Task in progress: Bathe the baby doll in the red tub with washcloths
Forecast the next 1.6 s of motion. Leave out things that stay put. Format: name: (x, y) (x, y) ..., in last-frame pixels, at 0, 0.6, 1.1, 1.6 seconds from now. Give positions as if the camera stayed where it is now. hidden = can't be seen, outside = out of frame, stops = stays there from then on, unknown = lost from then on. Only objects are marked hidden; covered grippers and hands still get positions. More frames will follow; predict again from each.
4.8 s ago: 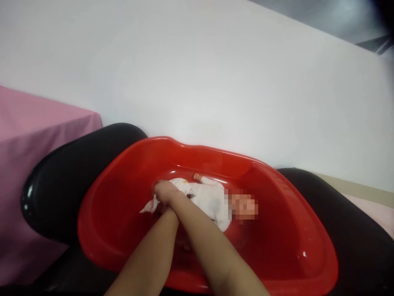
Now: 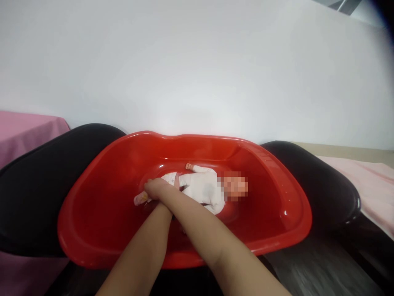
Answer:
white washcloth with yellow print: hidden (200, 180) (200, 186) (199, 191)

